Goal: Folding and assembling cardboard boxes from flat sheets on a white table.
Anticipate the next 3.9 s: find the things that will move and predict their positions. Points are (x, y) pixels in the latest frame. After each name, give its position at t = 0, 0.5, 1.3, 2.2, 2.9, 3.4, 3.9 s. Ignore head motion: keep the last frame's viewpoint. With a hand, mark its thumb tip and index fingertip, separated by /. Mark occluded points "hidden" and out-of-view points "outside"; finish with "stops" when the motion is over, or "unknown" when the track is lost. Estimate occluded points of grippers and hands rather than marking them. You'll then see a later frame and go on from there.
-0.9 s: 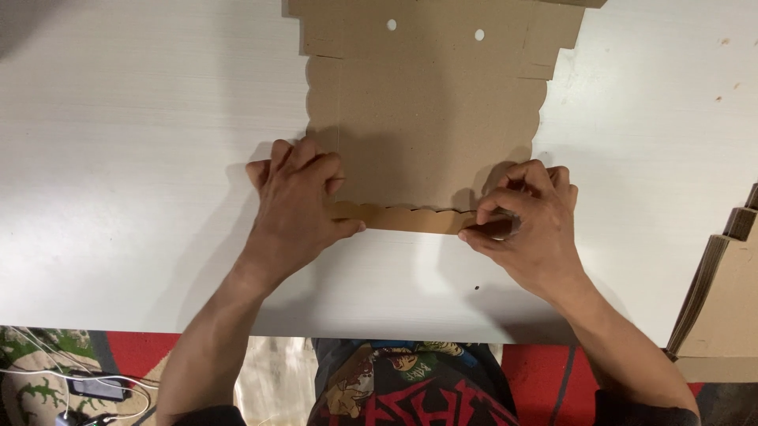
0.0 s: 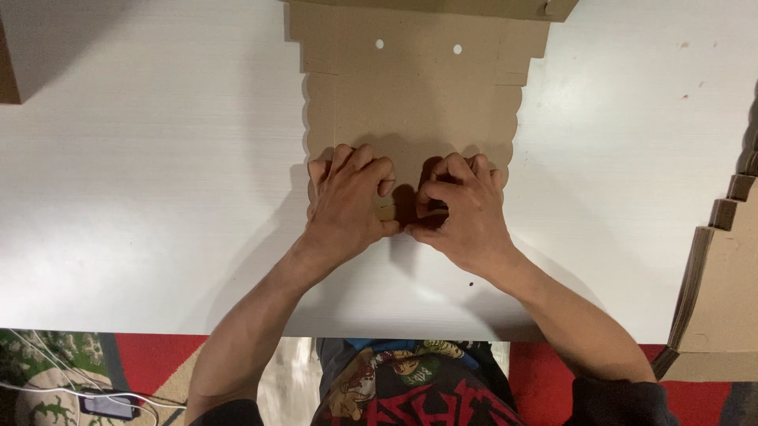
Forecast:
flat brown die-cut cardboard box sheet: (415, 104) (417, 102) (410, 97) (419, 98) (419, 110) (416, 101) (413, 85)
left hand: (391, 224)/(381, 199) (344, 233)/(326, 217) (351, 219)/(330, 194) (384, 232)/(369, 211) (324, 240)/(301, 225) (344, 228)/(328, 207) (384, 215)/(382, 186)
right hand: (412, 225)/(427, 217) (469, 238)/(476, 228) (446, 214)/(460, 213) (442, 225)/(457, 225) (492, 238)/(507, 234) (465, 222)/(484, 226) (406, 212)/(423, 210)

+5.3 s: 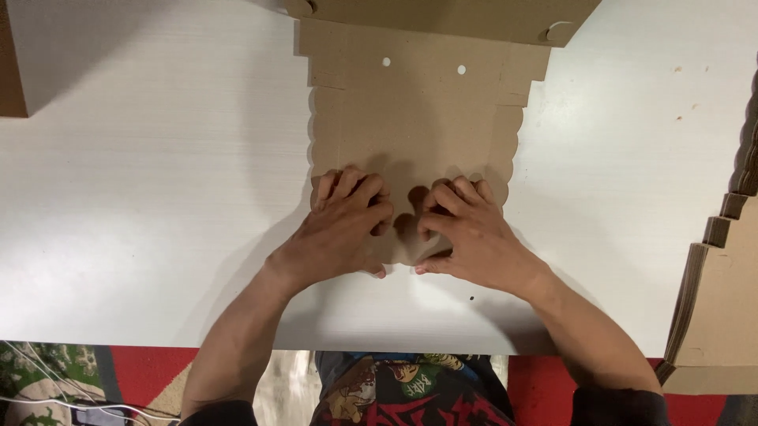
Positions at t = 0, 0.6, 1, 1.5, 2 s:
flat brown die-cut cardboard box sheet: (419, 114) (427, 116) (485, 132) (567, 165) (578, 151)
left hand: (387, 276)/(378, 241) (408, 231)/(394, 220) (424, 236)/(413, 203) (428, 137)/(426, 123) (404, 250)/(408, 199)
right hand: (410, 269)/(426, 242) (472, 197)/(487, 160) (485, 259)/(509, 203) (454, 267)/(490, 221) (454, 244)/(482, 201)

